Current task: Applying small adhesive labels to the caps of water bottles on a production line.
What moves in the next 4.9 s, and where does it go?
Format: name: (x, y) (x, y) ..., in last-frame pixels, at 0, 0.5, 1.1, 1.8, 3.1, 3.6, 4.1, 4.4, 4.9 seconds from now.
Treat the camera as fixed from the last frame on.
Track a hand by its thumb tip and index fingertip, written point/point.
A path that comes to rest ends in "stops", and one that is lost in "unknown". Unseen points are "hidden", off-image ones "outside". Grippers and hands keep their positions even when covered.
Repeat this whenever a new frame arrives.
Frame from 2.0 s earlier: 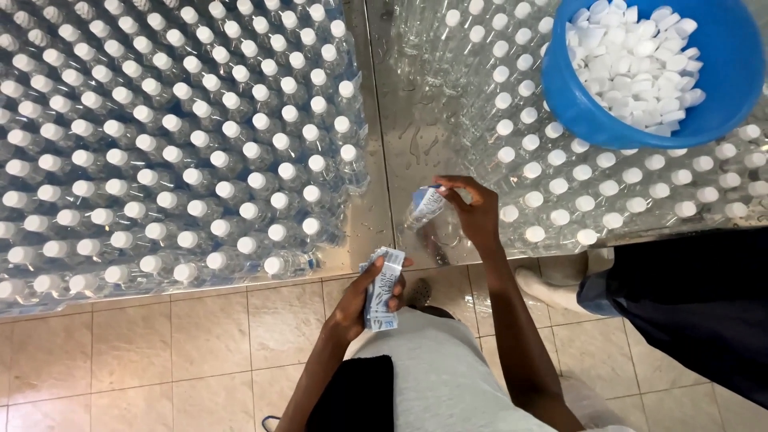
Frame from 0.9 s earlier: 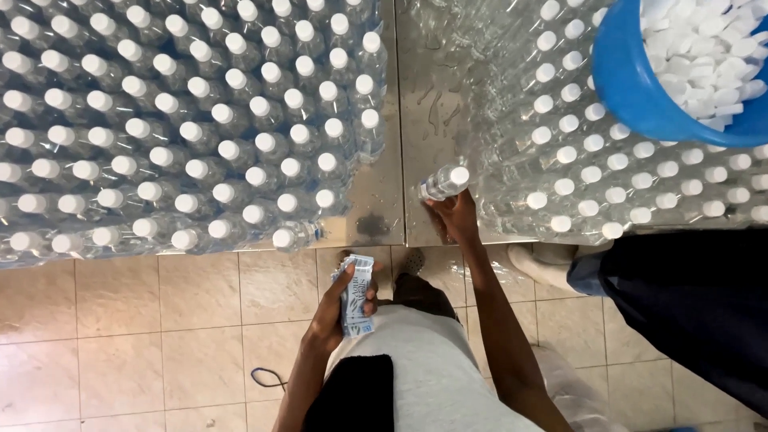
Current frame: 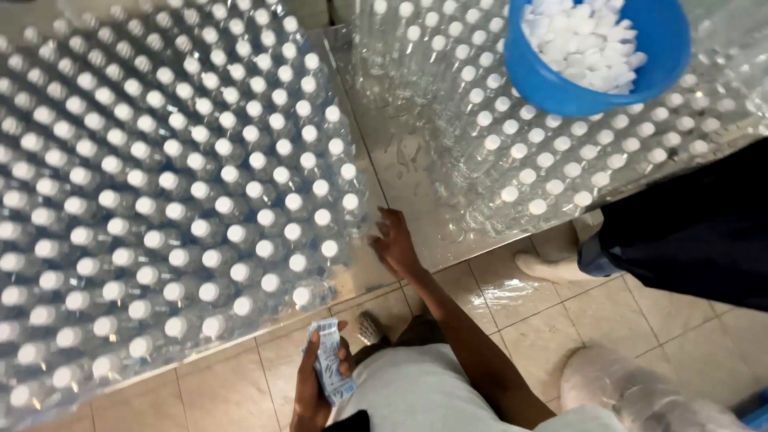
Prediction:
stack of blue-white labels: (331, 360) (328, 348) (370, 317) (436, 293) (411, 291) (406, 300) (394, 317) (371, 323) (352, 350)
clear white-capped water bottle: hidden hidden (426, 227) (426, 226) (423, 224) (421, 223) (423, 223) (420, 218) (383, 239)
blue-white bottle label: hidden hidden hidden hidden (420, 222) (416, 229) (416, 230) (414, 225) (379, 244)
left hand: (317, 335)/(347, 325) (319, 320)/(347, 315) (366, 286)/(394, 286) (432, 258)/(452, 264) (403, 262)/(425, 261) (397, 269)/(418, 268) (383, 288)/(405, 283) (353, 300)/(379, 288) (336, 324)/(362, 311)
right hand: (373, 236)/(381, 209) (484, 185)/(505, 185) (425, 216)/(431, 208) (435, 256)/(433, 248) (427, 231)/(434, 190) (415, 241)/(422, 208) (415, 240)/(425, 225) (416, 243)/(419, 219) (382, 256)/(386, 233)

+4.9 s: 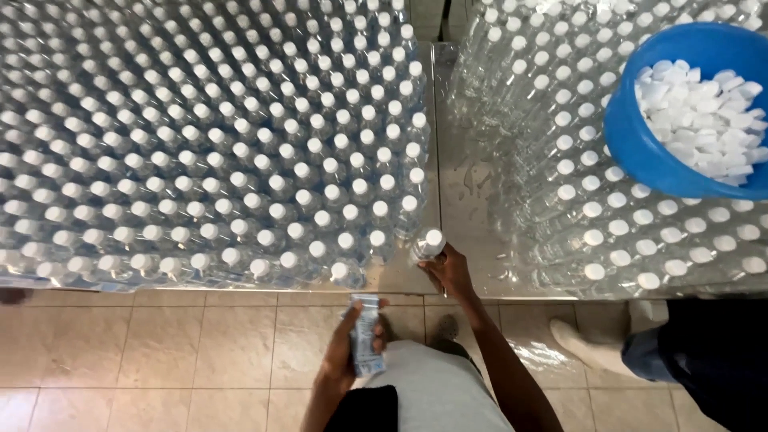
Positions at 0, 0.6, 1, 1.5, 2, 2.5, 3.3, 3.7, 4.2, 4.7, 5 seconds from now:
stack of blue-white labels: (366, 334) (366, 209) (410, 305) (471, 313) (507, 335) (470, 327) (437, 318) (427, 324) (411, 331) (382, 341) (354, 342)
clear white-capped water bottle: (427, 246) (403, 240) stops
clear white-capped water bottle: hidden hidden hidden (497, 248) (494, 253) (494, 253) (500, 252) (493, 254) (491, 256) (438, 275) (381, 276)
blue-white bottle label: hidden hidden hidden hidden hidden (520, 267) (499, 255) (484, 257) (480, 260) (429, 278) hidden
left hand: (361, 304)/(387, 302) (362, 175)/(410, 173) (409, 272)/(435, 277) (463, 282)/(494, 286) (507, 304)/(526, 319) (475, 298)/(496, 309) (444, 295)/(468, 299) (430, 297)/(452, 301) (415, 300)/(433, 319) (379, 312)/(404, 316) (344, 317)/(365, 312)
right hand: (420, 263)/(432, 243) (446, 257)/(464, 232) (545, 192)/(570, 183) (500, 248)/(506, 236) (521, 312)/(520, 293) (525, 257)/(525, 246) (494, 267)/(516, 240) (481, 270)/(511, 233) (470, 273)/(487, 263) (425, 290)/(441, 275) (380, 292)/(396, 266)

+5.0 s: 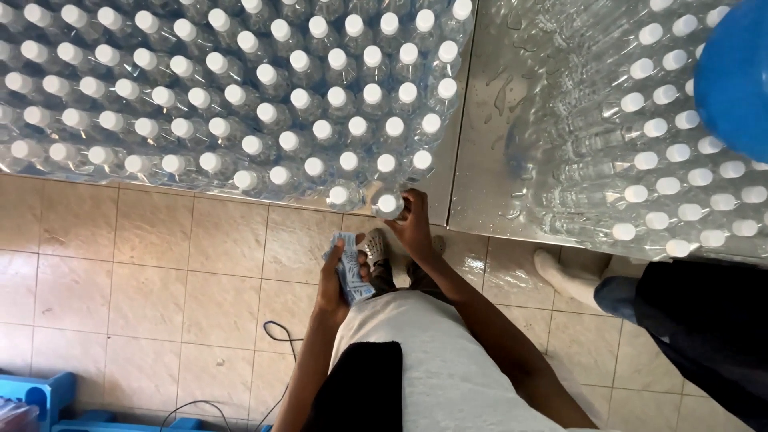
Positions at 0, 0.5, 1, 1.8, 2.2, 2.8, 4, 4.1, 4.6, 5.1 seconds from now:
stack of blue-white labels: (350, 266) (343, 255) (400, 262) (474, 269) (488, 273) (447, 256) (409, 265) (406, 265) (365, 268) (350, 266)
clear white-capped water bottle: hidden (608, 228) (590, 225) (508, 197) (508, 197) (508, 197) (487, 187) (491, 185) (465, 195) (401, 194)
blue-white bottle label: hidden hidden hidden hidden (515, 239) (508, 191) (472, 189) (476, 188) (451, 197) hidden
left hand: (341, 241)/(364, 237) (334, 228)/(355, 223) (404, 236)/(422, 241) (491, 239)/(502, 251) (512, 239)/(520, 263) (460, 228)/(479, 237) (413, 238)/(433, 242) (408, 237)/(429, 240) (365, 242)/(388, 243) (352, 235)/(375, 236)
right hand: (382, 215)/(402, 191) (458, 205)/(474, 191) (581, 213)/(603, 222) (497, 234)/(502, 204) (510, 243)/(521, 230) (521, 185)/(525, 176) (467, 201)/(486, 186) (468, 206)/(486, 187) (457, 207)/(482, 175) (389, 208)/(415, 177)

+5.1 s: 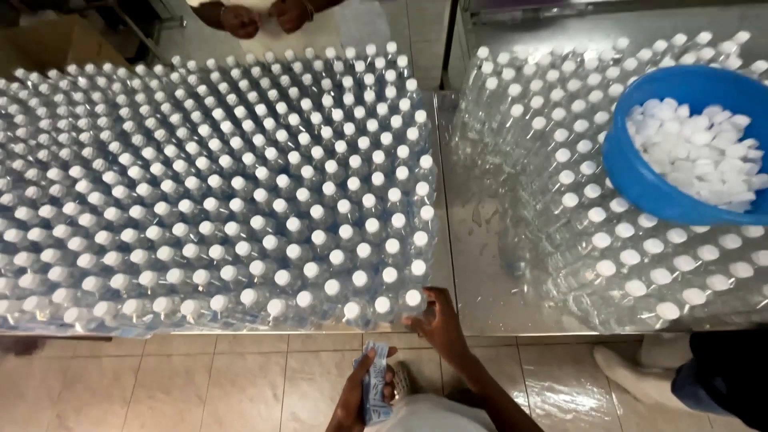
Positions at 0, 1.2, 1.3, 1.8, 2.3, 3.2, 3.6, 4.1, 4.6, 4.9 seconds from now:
stack of blue-white labels: (377, 382) (473, 335) (487, 324) (522, 324) (495, 322) (462, 325) (455, 329) (429, 345) (405, 364) (426, 357)
clear white-capped water bottle: hidden (523, 244) (516, 259) (513, 267) (513, 267) (506, 272) (504, 271) (504, 279) (455, 305) (445, 304)
blue-white bottle label: hidden hidden hidden hidden (529, 278) (501, 276) (492, 277) (491, 285) (446, 309) hidden
left hand: (375, 348)/(397, 348) (471, 304)/(496, 308) (482, 296)/(510, 303) (524, 293)/(539, 313) (503, 293)/(521, 307) (469, 297)/(486, 307) (461, 300)/(479, 312) (431, 315)/(448, 330) (406, 336)/(423, 344) (441, 333)/(453, 350)
right hand: (405, 319)/(423, 288) (518, 247)/(524, 241) (513, 264)/(514, 254) (531, 305)/(523, 284) (537, 272)/(538, 264) (505, 291)/(523, 267) (490, 291)/(509, 259) (487, 299)/(506, 279) (451, 328)/(453, 293) (445, 327)/(451, 289)

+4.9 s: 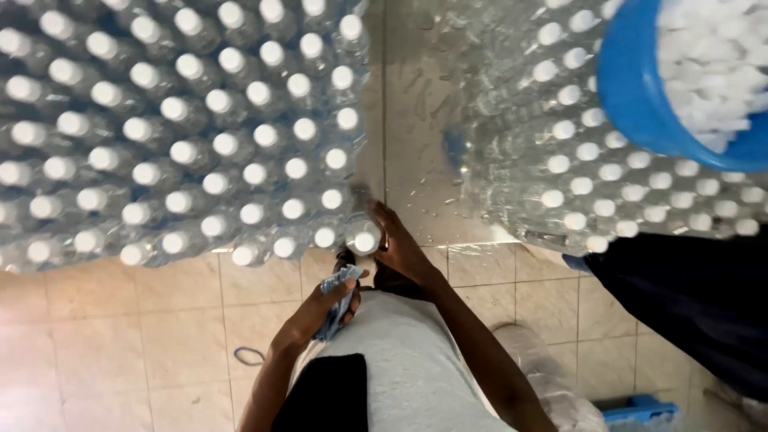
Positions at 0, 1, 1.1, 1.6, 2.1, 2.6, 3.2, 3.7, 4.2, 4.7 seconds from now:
stack of blue-white labels: (337, 300) (410, 263) (411, 264) (416, 267) (374, 256) (371, 261) (353, 275) (313, 291) (337, 289) (373, 269)
clear white-capped water bottle: hidden (434, 176) (436, 182) (435, 183) (435, 183) (429, 179) (427, 178) (371, 203) stops
blue-white bottle label: hidden hidden hidden (444, 228) (437, 179) (421, 179) (413, 180) hidden hidden hidden
left hand: (355, 276)/(369, 287) (411, 229)/(455, 238) (414, 231)/(456, 241) (429, 234)/(450, 245) (376, 224)/(401, 220) (370, 231)/(399, 223) (351, 245)/(383, 246) (305, 262)/(332, 239) (341, 263)/(361, 243) (370, 237)/(405, 228)
right hand: (367, 246)/(376, 205) (434, 178)/(447, 162) (443, 195)/(447, 173) (449, 223)/(454, 211) (453, 182)/(450, 166) (417, 198)/(441, 155) (409, 200)/(424, 171) (370, 218)/(367, 180) (383, 204)/(380, 179) (523, 159)/(538, 159)

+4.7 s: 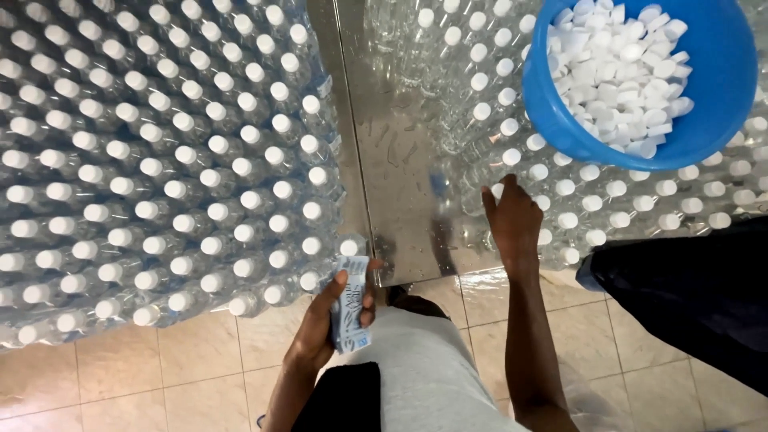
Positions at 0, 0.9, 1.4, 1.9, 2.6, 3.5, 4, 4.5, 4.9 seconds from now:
stack of blue-white labels: (350, 304) (403, 304) (377, 293) (357, 309) (315, 345) (309, 337) (294, 330) (146, 313) (298, 317)
clear white-capped water bottle: (492, 194) (419, 215) (419, 215) (413, 207) (404, 208) (352, 216) stops
clear white-capped water bottle: hidden hidden hidden hidden hidden hidden (441, 168) (430, 206) (410, 227)
blue-white bottle label: hidden (419, 261) (421, 212) (411, 210) (397, 213) hidden hidden hidden hidden
left hand: (342, 274)/(378, 264) (407, 273)/(436, 285) (378, 262)/(409, 258) (352, 278)/(384, 272) (300, 315)/(334, 296) (292, 310)/(327, 290) (276, 296)/(315, 276) (90, 297)/(146, 252) (280, 290)/(324, 288)
right hand: (485, 189)/(500, 187) (413, 269)/(416, 256) (431, 204)/(427, 196) (407, 227)/(428, 192) (394, 227)/(402, 204) (453, 142)/(473, 123) (440, 157)/(456, 153) (423, 202)/(441, 179) (367, 258)/(358, 230)

